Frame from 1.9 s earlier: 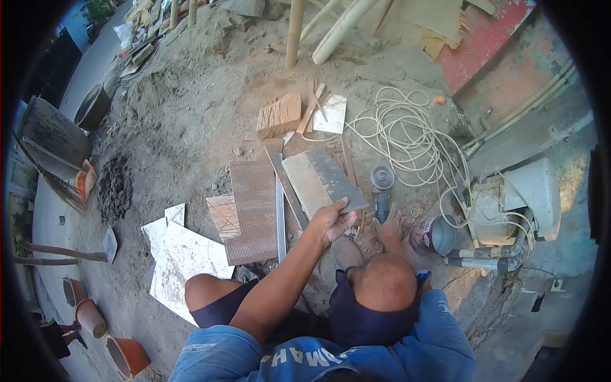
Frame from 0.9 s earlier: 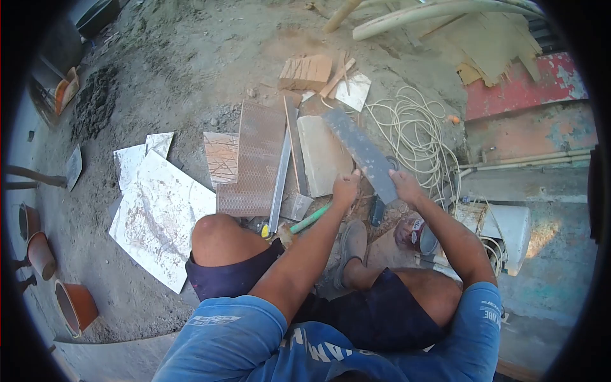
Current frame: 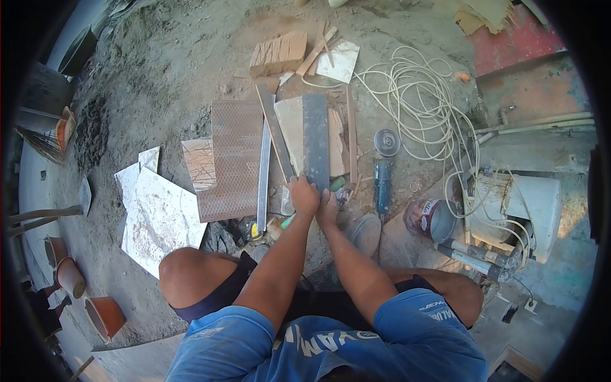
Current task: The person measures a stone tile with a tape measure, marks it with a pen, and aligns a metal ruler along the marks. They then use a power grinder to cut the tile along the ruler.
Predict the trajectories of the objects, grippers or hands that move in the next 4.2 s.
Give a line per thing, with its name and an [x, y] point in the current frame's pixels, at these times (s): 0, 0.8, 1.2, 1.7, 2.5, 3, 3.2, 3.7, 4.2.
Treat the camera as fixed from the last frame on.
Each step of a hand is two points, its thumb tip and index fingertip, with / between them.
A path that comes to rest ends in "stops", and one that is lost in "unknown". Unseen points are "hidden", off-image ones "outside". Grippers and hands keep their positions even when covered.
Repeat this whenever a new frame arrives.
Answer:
black tape measure with yellow blade: hidden [237, 268] [237, 268] [237, 268] [237, 268] [265, 258] [286, 250] [417, 188] [458, 316]
left hand: [312, 185]/[303, 176] [243, 220]/[238, 206] [264, 241]/[256, 216] [247, 249]/[238, 226] [233, 291]/[217, 284] [236, 265]/[227, 258] [224, 276]/[222, 270] [426, 202]/[422, 159] [461, 314]/[465, 306]
right hand: [326, 189]/[323, 195] [320, 201]/[333, 202] [308, 181]/[322, 170] [391, 248]/[395, 236] [402, 217]/[401, 205] [434, 230]/[440, 219] [452, 261]/[459, 244] [465, 293]/[448, 265] [451, 319]/[471, 307]

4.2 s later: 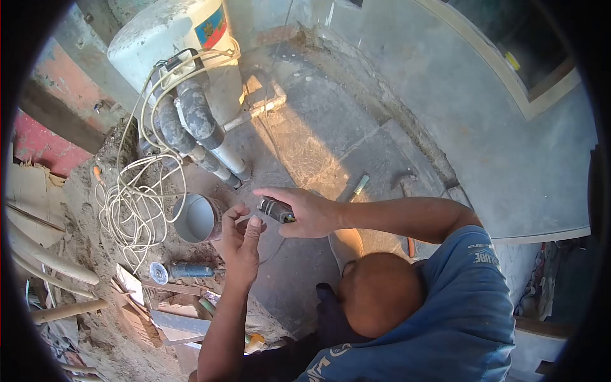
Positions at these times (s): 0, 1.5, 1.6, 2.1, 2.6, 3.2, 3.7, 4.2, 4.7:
black tape measure with yellow blade: [277, 209] [374, 116] stops
left hand: [261, 221]/[251, 210] [306, 127]/[293, 114] stops
right hand: [277, 231]/[259, 183] [366, 109]/[367, 113] stops

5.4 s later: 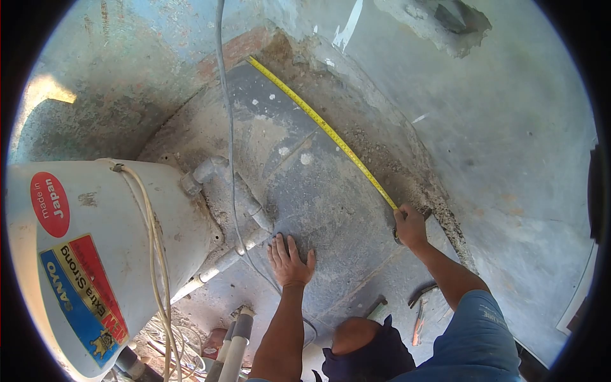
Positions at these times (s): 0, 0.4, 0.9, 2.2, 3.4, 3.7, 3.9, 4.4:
long dark grey stone tile strip: hidden hidden hidden outside outside outside [226, 380] outside
black tape measure with yellow blade: [401, 229] [401, 229] [401, 230] [375, 372] outside [294, 374] [300, 360] [292, 357]
right hand: [396, 212]/[399, 214] [396, 212]/[399, 214] [397, 212]/[400, 213] [377, 380]/[375, 370] outside [278, 373]/[281, 366] [287, 359]/[288, 353] [286, 357]/[282, 352]

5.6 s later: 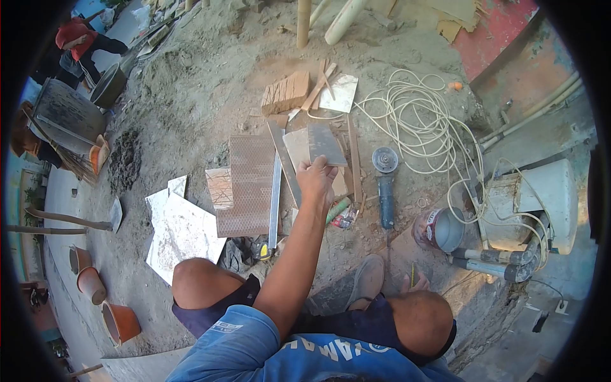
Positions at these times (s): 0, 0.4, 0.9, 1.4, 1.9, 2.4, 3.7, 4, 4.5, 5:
long dark grey stone tile strip: [326, 145] [325, 145] [322, 144] [306, 138] [316, 165] [325, 188] [322, 176] [319, 177] [324, 179] [324, 179]
black tape measure with yellow blade: [412, 285] [412, 285] [413, 285] [415, 273] hidden hidden [400, 291] [400, 291] [397, 196] [370, 127]
left hand: [324, 155]/[316, 158] [324, 156]/[317, 158] [319, 155]/[311, 158] [297, 136]/[293, 147] [312, 85]/[308, 93] [299, 148]/[301, 152] [293, 205]/[286, 208] [297, 217]/[287, 226] [380, 202]/[382, 198] [361, 181]/[361, 184]
right hand: [407, 278]/[421, 273] [406, 278]/[421, 274] [405, 277]/[419, 274] [406, 264]/[421, 256] [361, 214]/[358, 205] [349, 225]/[348, 229] [396, 302]/[414, 288] [402, 297]/[418, 280] [411, 207]/[403, 185] [404, 131]/[391, 125]

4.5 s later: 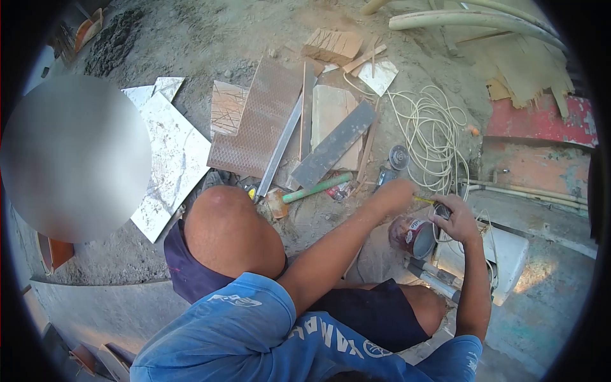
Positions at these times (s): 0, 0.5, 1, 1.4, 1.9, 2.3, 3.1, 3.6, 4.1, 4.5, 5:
black tape measure with yellow blade: [442, 211] [463, 154] [357, 126] [381, 98] [375, 96] [373, 95] stops
left hand: [409, 201]/[409, 198] [403, 177]/[400, 178] [323, 158]/[321, 159] [285, 178]/[284, 180] [292, 174]/[290, 173] [291, 174]/[290, 174] [299, 170]/[296, 165] [315, 156]/[313, 149] stops
right hand: [435, 220]/[435, 199] [466, 165]/[458, 153] [356, 135]/[349, 132] [377, 105]/[371, 102] [370, 101]/[367, 96] [369, 99]/[368, 94] stops

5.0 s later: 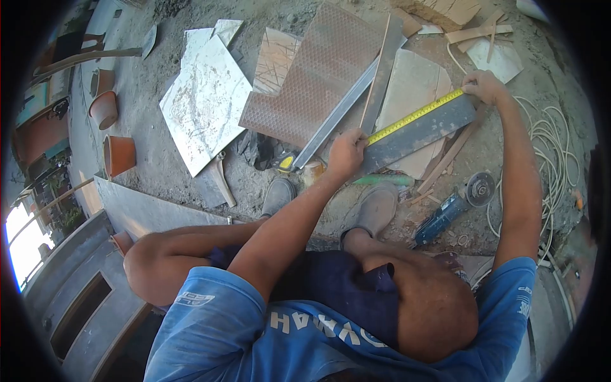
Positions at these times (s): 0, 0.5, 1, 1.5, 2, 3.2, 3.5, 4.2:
left hand: [365, 142]/[363, 139] [383, 139]/[380, 131] [383, 137]/[375, 132] [381, 129]/[375, 129] [380, 125]/[375, 122] [378, 133]/[369, 131] stops

